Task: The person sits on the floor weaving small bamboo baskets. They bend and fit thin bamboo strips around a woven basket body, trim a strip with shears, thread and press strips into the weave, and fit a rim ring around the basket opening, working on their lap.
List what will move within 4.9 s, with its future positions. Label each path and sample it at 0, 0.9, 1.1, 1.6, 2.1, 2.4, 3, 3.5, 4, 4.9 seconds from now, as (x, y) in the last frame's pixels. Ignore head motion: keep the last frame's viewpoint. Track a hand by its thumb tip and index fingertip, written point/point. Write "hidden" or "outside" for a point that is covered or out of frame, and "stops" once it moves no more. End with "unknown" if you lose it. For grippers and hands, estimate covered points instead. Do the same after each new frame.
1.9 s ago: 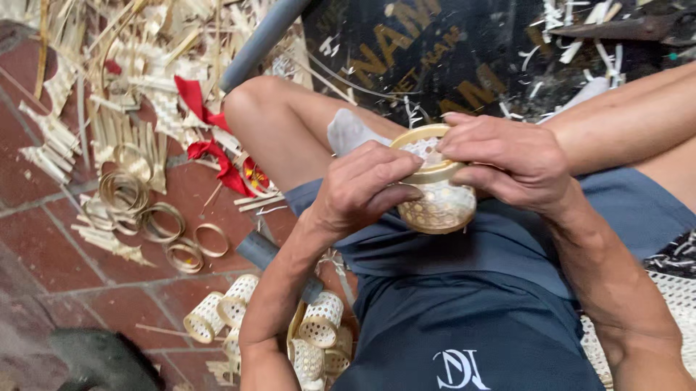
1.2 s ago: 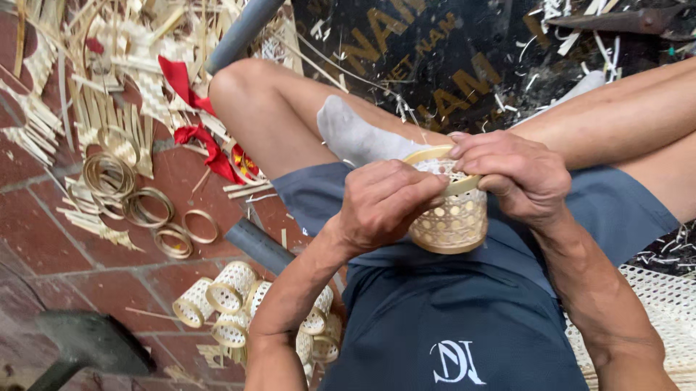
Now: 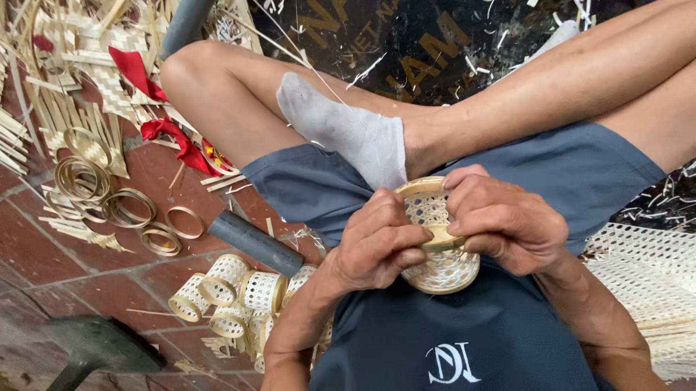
small woven bamboo basket: (437, 237) (455, 240) (436, 235) (430, 197) (397, 156) (398, 157) (414, 156) (416, 146) (436, 166) (409, 173)
left hand: (430, 261)/(426, 237) (425, 271)/(427, 256) (431, 286)/(432, 264) (417, 235)/(388, 156) (405, 194)/(365, 141) (405, 195)/(368, 146) (407, 192)/(390, 127) (418, 197)/(386, 116) (461, 199)/(415, 144) (421, 214)/(391, 133)
right hand: (464, 253)/(459, 231) (506, 258)/(482, 220) (460, 296)/(465, 262) (438, 243)/(432, 249) (389, 202)/(391, 188) (381, 212)/(389, 193) (430, 216)/(426, 200) (495, 99)/(487, 82) (459, 151)/(479, 154) (428, 137)/(440, 134)

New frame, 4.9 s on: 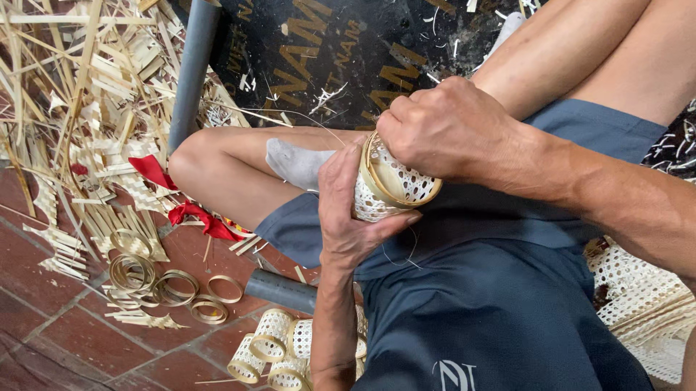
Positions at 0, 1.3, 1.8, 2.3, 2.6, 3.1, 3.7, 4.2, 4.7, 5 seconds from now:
small woven bamboo basket: (391, 177) (383, 180) (368, 136) (346, 149) (336, 138) (348, 154) (358, 164) (363, 165) (353, 136) (363, 134)
left hand: (419, 214)/(358, 144) (405, 220)/(348, 165) (398, 168)/(325, 143) (347, 199)/(345, 178) (350, 191)/(339, 166) (358, 198)/(344, 184) (358, 220)/(356, 200) (362, 233)/(360, 203) (348, 186)/(347, 170) (359, 187)/(362, 164)
right hand: (399, 136)/(410, 130) (424, 226)/(426, 217) (377, 181)/(369, 136) (387, 179)/(367, 172) (372, 175)/(361, 152) (382, 181)/(384, 160) (403, 198)/(400, 187) (434, 200)/(411, 191) (388, 186)/(378, 172) (387, 185)/(392, 171)

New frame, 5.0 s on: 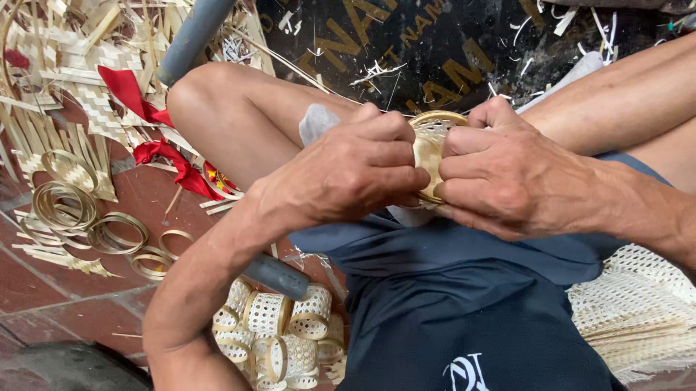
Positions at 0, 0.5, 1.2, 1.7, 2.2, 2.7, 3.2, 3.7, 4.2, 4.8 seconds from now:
small woven bamboo basket: (435, 155) (438, 157) (407, 197) (399, 148) outside outside outside outside stops
left hand: (410, 205)/(423, 185) (402, 193)/(405, 176) (395, 185)/(388, 158) (358, 145)/(357, 108) outside outside (373, 7)/outside (271, 89)/(266, 77) (313, 238)/(310, 232) (185, 354)/(189, 351)
right hand: (441, 212)/(454, 202) (427, 219)/(450, 213) (431, 178)/(439, 169) (425, 148)/(437, 103) outside outside outside outside (352, 140)/(348, 117) (341, 99)/(342, 76)

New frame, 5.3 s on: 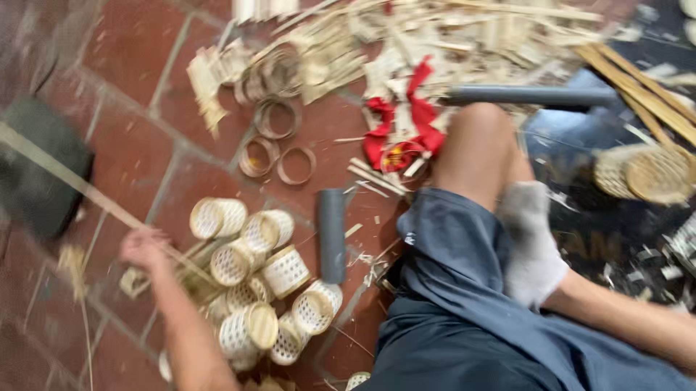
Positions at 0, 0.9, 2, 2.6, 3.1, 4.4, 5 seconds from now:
long thin bamboo strip: (109, 204) outside (649, 226) (643, 224) (628, 208) outside outside
left hand: (141, 212)/(135, 208) (495, 141)/(498, 134) (659, 390)/(695, 388) outside outside/(673, 388) outside outside
right hand: (538, 205)/(541, 200) outside outside outside outside outside outside

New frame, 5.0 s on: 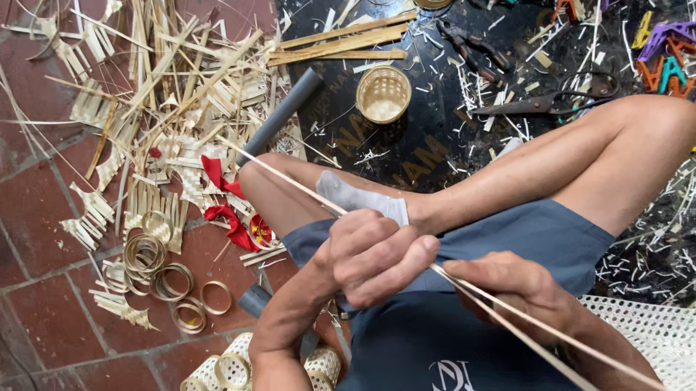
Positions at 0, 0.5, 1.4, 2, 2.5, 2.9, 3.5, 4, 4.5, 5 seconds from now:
red-handled knife: hidden (469, 286) (486, 277) (463, 279) (461, 268) (458, 256) (495, 253) (478, 237) (607, 35) (597, 39)
long thin bamboo strip: (437, 268) (439, 274) (449, 262) (478, 285) (490, 296) (535, 265) (558, 156) (362, 62) outside outside
left hand: (405, 261)/(422, 238) (424, 261)/(428, 247) (409, 260)/(415, 238) (410, 250)/(417, 233) (404, 242)/(413, 217) (406, 239)/(404, 220) (435, 191)/(431, 157) (394, 121)/(394, 112) (341, 36)/(353, 41) outside
right hand: (482, 308)/(446, 280) (504, 297)/(451, 270) (525, 288)/(461, 281) (471, 265)/(473, 310) (467, 289)/(435, 251) (488, 256)/(435, 228) (461, 188)/(432, 188) (442, 194)/(427, 172) (510, 16)/outside (533, 6)/outside

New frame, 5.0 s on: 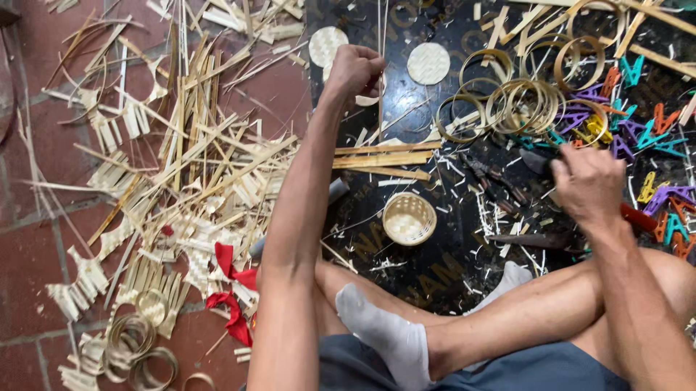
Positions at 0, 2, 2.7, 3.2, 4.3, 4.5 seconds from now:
red-handled knife: (604, 199) hidden (585, 194) stops
long thin bamboo strip: (382, 49) hidden (493, 323) outside (530, 258) (441, 251)
short wide gray pipe: hidden outside (339, 357) outside (419, 284) (431, 320)
left hand: (392, 54)/(393, 60) (274, 371)/(243, 385) (332, 372)/(350, 290) outside/(445, 375) (411, 226)/(432, 206) (400, 257)/(451, 266)

